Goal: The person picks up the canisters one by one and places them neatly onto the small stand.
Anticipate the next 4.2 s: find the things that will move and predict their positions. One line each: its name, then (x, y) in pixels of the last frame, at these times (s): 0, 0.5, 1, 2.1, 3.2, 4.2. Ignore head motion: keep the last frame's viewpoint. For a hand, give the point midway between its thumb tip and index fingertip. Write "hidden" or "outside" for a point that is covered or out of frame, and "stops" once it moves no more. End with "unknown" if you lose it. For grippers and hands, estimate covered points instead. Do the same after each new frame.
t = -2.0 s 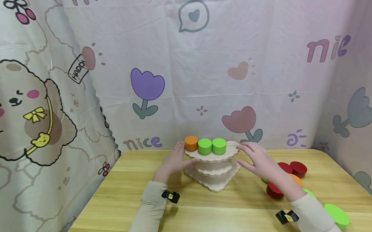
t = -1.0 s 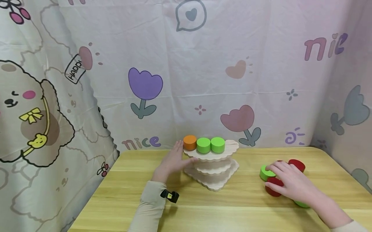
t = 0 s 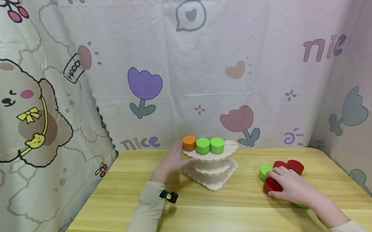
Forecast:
red round canister: (273, 186) (272, 184) (273, 177) (250, 155) (232, 142) (228, 140)
right hand: (266, 189) (265, 185) (265, 179) (243, 154) (227, 142) (222, 141)

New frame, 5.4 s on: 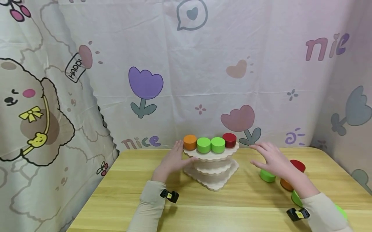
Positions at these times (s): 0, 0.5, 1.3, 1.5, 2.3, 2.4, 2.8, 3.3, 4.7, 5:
green round canister: (267, 175) (267, 175) (268, 172) (268, 172) (260, 168) (259, 168) (251, 168) (240, 170) (214, 171) (212, 171)
right hand: (248, 156) (255, 165) (261, 175) (261, 175) (253, 168) (251, 168) (244, 169) (232, 171) (207, 176) (205, 178)

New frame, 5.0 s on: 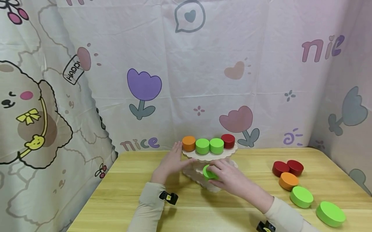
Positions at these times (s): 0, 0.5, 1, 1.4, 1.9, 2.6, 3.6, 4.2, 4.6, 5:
right hand: (204, 179) (202, 177) (203, 171) (203, 172) (207, 171) (237, 178) (284, 188) (316, 203) (320, 207) unknown

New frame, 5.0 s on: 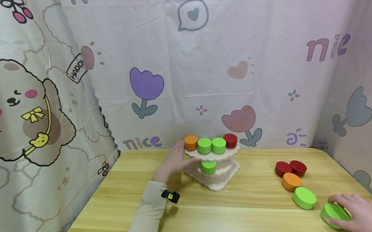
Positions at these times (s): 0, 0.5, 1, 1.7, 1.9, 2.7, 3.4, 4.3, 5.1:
green round canister: (334, 213) (333, 210) (314, 198) (275, 190) (266, 188) (241, 177) (227, 170) (225, 168) (224, 167)

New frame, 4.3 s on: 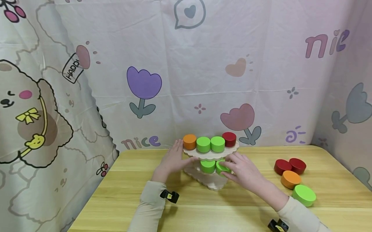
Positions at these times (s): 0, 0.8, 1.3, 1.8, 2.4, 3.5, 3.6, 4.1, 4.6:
right hand: (217, 172) (217, 171) (219, 170) (219, 169) (219, 168) (258, 180) (263, 181) (277, 185) (291, 190)

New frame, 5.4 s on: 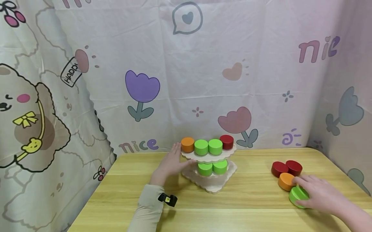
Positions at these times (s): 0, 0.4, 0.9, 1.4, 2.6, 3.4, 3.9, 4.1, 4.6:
green round canister: (299, 197) (297, 197) (289, 199) (277, 200) (233, 195) (212, 192) (205, 190) (204, 190) (200, 190)
right hand: (292, 197) (289, 198) (280, 200) (271, 201) (228, 199) (206, 195) (201, 193) (198, 193) (196, 192)

